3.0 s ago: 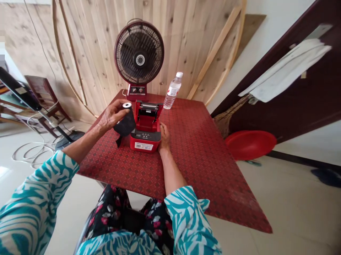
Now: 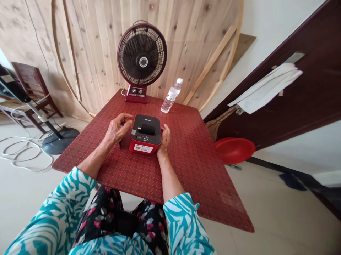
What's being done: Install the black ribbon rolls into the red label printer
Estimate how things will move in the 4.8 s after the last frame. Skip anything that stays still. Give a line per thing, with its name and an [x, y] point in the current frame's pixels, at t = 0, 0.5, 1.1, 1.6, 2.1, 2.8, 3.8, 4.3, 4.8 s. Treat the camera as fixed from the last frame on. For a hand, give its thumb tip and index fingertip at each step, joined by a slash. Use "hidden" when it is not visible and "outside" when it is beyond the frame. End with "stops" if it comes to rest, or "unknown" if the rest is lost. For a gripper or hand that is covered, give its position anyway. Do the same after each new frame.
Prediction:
left hand: [132, 123]/[133, 120] [135, 132]/[138, 122] [134, 131]/[135, 121] [136, 131]/[135, 122] [137, 131]/[134, 125] [144, 119]/[143, 117] [145, 121]/[145, 122] [144, 128]/[145, 131] [145, 125]/[148, 123]

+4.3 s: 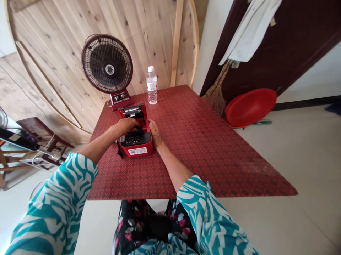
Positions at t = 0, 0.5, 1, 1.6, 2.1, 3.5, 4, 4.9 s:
black ribbon roll with white core: [136, 130] [136, 127] [108, 123] [114, 128] [112, 130] stops
black ribbon roll with white core: [110, 138] [110, 138] [110, 138] [110, 138] [110, 138] [133, 127] [136, 131] [138, 133]
left hand: [136, 132]/[139, 133] [135, 128]/[137, 125] [109, 123]/[105, 119] [114, 127]/[110, 124] [114, 141]/[110, 137] [130, 132]/[141, 127] [134, 132]/[141, 133] [130, 141]/[136, 138]

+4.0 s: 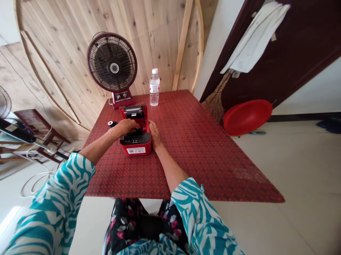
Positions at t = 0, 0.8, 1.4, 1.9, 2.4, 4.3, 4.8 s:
left hand: [133, 131]/[140, 132] [130, 139]/[135, 136] [132, 141]/[125, 129] [124, 141]/[128, 131] [124, 145]/[129, 134] [125, 139]/[126, 127] [124, 139]/[125, 128]
right hand: [150, 122]/[146, 120] [151, 120]/[147, 118] [153, 115]/[146, 118] [152, 126]/[148, 125] [154, 127]/[148, 126] unknown

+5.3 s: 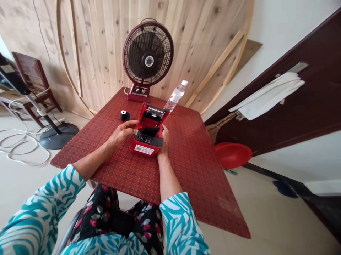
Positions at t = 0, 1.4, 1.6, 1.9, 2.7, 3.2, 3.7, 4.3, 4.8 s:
black ribbon roll with white core: [124, 115] [124, 115] [124, 115] [124, 115] [124, 115] [121, 101] [150, 125] [148, 130] [148, 131]
black ribbon roll with white core: [149, 131] [150, 128] [150, 127] [142, 113] [120, 124] stops
left hand: [136, 131]/[139, 122] [147, 131]/[153, 128] [147, 130]/[152, 125] [144, 117]/[143, 106] [123, 117]/[122, 110] [124, 105]/[123, 100] [149, 129]/[152, 124] [144, 129]/[150, 132] [144, 137]/[147, 137]

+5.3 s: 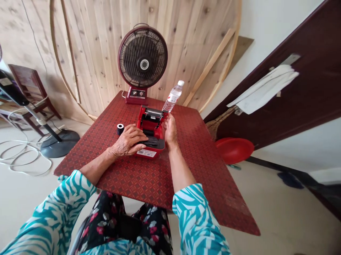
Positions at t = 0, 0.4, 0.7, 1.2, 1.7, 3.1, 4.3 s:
left hand: [145, 147]/[148, 140] [145, 147]/[146, 140] [145, 148]/[145, 132] [138, 138]/[142, 130] [136, 133]/[138, 127] [136, 136]/[136, 128] [145, 134]/[149, 134]
right hand: [172, 118]/[165, 113] [173, 129]/[163, 132] [171, 133]/[162, 134] [168, 133]/[162, 128] [165, 133]/[160, 128] unknown

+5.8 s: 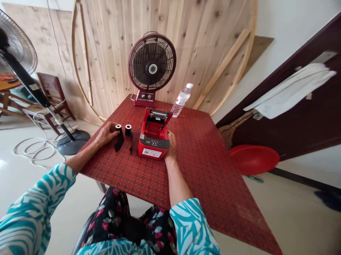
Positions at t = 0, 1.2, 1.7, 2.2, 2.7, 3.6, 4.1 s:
black ribbon roll with white core: [128, 130] [130, 119] [153, 130] [153, 133] [154, 133] [154, 133] hidden
left hand: [120, 132]/[117, 127] [131, 119]/[131, 119] [154, 132]/[157, 120] [158, 135]/[160, 132] [159, 128]/[156, 133] [152, 149]/[151, 143] [151, 151]/[150, 141]
right hand: [170, 134]/[165, 131] [169, 133]/[165, 131] [169, 133]/[164, 130] [169, 133]/[164, 130] [169, 133]/[164, 130] [174, 117]/[167, 115] unknown

